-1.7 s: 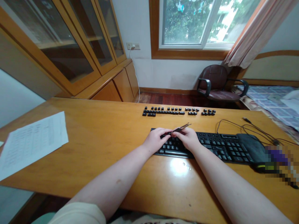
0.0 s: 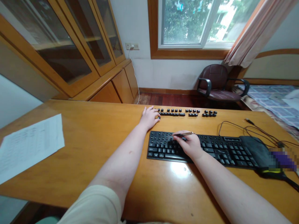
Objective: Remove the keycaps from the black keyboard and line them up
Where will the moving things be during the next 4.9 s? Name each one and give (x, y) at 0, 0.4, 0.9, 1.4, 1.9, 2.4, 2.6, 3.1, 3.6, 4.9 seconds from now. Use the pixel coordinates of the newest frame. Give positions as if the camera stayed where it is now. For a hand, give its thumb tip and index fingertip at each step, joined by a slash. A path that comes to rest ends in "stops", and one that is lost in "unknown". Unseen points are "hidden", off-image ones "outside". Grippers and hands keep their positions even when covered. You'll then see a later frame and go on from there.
wire keycap puller: (181, 135) (181, 135) (181, 135) (181, 134) (181, 134) (184, 124) (183, 127) (177, 132) (175, 136) (186, 130)
left hand: (159, 120)/(160, 117) (159, 121)/(159, 117) (157, 119)/(158, 118) (157, 119)/(158, 117) (157, 119)/(158, 116) (164, 118)/(166, 115) (173, 140)/(173, 135) (175, 145)/(173, 141) (174, 145)/(172, 142) (176, 144)/(174, 135)
right hand: (175, 137)/(173, 137) (175, 137)/(173, 136) (175, 137)/(173, 136) (175, 137)/(173, 136) (175, 136)/(173, 136) (182, 125)/(180, 126) (180, 129)/(179, 133) (175, 135)/(174, 138) (173, 140)/(172, 142) (181, 131)/(178, 134)

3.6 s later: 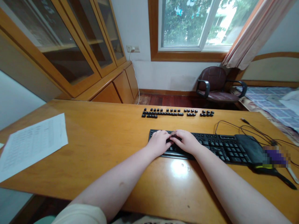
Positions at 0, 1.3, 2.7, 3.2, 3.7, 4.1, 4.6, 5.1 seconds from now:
wire keycap puller: (174, 134) (184, 129) stops
black keycap: hidden hidden hidden hidden (173, 133) (163, 125) (159, 117) (159, 117)
left hand: (173, 142)/(171, 140) (174, 141)/(173, 134) (171, 141)/(174, 130) (173, 139)/(176, 134) (173, 140)/(177, 137) (163, 127)/(164, 125) (159, 118)/(161, 116) (158, 119)/(161, 117)
right hand: (171, 138)/(171, 140) (179, 129)/(177, 133) (176, 131)/(176, 133) (178, 128)/(178, 132) stops

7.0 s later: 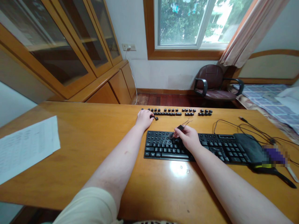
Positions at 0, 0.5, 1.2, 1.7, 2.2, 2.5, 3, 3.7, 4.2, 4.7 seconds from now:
left hand: (153, 118)/(154, 117) (157, 119)/(157, 118) (156, 118)/(157, 117) (156, 118)/(156, 116) (156, 118)/(156, 117) (155, 117)/(156, 116) (154, 115)/(154, 114) (157, 118)/(157, 116) (157, 118)/(156, 116) (161, 116)/(162, 115)

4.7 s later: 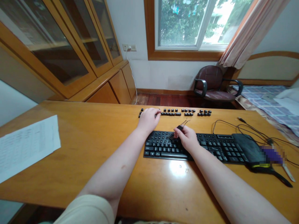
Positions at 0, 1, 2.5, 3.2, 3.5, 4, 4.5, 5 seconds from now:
wire keycap puller: (180, 128) (177, 131) (184, 131) (183, 130) (182, 133) (182, 131) (187, 127) (186, 127)
black keycap: hidden hidden hidden hidden hidden hidden (175, 136) (160, 109)
left hand: (161, 116)/(162, 115) (174, 144)/(173, 138) (175, 141)/(176, 135) (176, 143)/(175, 135) (178, 146)/(175, 135) (178, 146)/(176, 133) (175, 139)/(176, 136) (161, 112)/(161, 110)
right hand: (176, 129)/(176, 134) (173, 134)/(177, 138) (179, 132)/(178, 134) (178, 132)/(179, 137) (177, 135)/(176, 137) (177, 134)/(177, 137) (181, 127)/(181, 132) (181, 128)/(181, 133)

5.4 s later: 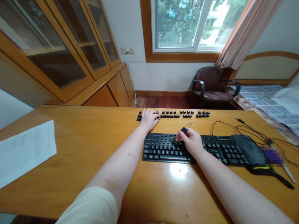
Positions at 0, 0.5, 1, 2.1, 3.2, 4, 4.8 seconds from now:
black keyboard: (194, 149) (194, 149) (194, 149) (194, 149) (193, 149) (184, 151) (184, 150)
wire keycap puller: (184, 130) (184, 130) (184, 130) (184, 130) (187, 126) (175, 127) (169, 139)
left hand: (159, 120)/(160, 118) (158, 121)/(158, 118) (157, 121)/(158, 118) (158, 121)/(158, 118) (169, 149)/(169, 144) (160, 147)/(159, 146) (168, 147)/(166, 145)
right hand: (179, 132)/(178, 136) (179, 132)/(179, 137) (179, 132)/(179, 137) (179, 132)/(179, 137) (182, 126)/(182, 129) (170, 128)/(170, 131) (166, 144)/(167, 145)

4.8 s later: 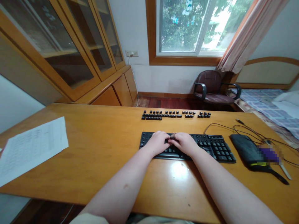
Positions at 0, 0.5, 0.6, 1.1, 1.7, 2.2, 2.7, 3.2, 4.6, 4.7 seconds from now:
wire keycap puller: (172, 136) (174, 134) (174, 133) (174, 135) (175, 133) (177, 130) (178, 132) (177, 133) (184, 126) (185, 126)
left hand: (171, 144)/(170, 143) (172, 144)/(171, 141) (172, 144)/(171, 141) (173, 144)/(171, 141) (172, 144)/(172, 141) (173, 145)/(172, 140) (172, 140)/(172, 137) (173, 143)/(173, 138) (168, 133)/(170, 128) (166, 128)/(167, 124)
right hand: (169, 141)/(171, 142) (171, 136)/(174, 140) (171, 136)/(174, 140) (171, 138)/(174, 141) (172, 135)/(175, 139) (174, 132)/(175, 138) (175, 133)/(174, 136) (174, 134)/(173, 137) (179, 126)/(180, 129) (180, 125)/(180, 129)

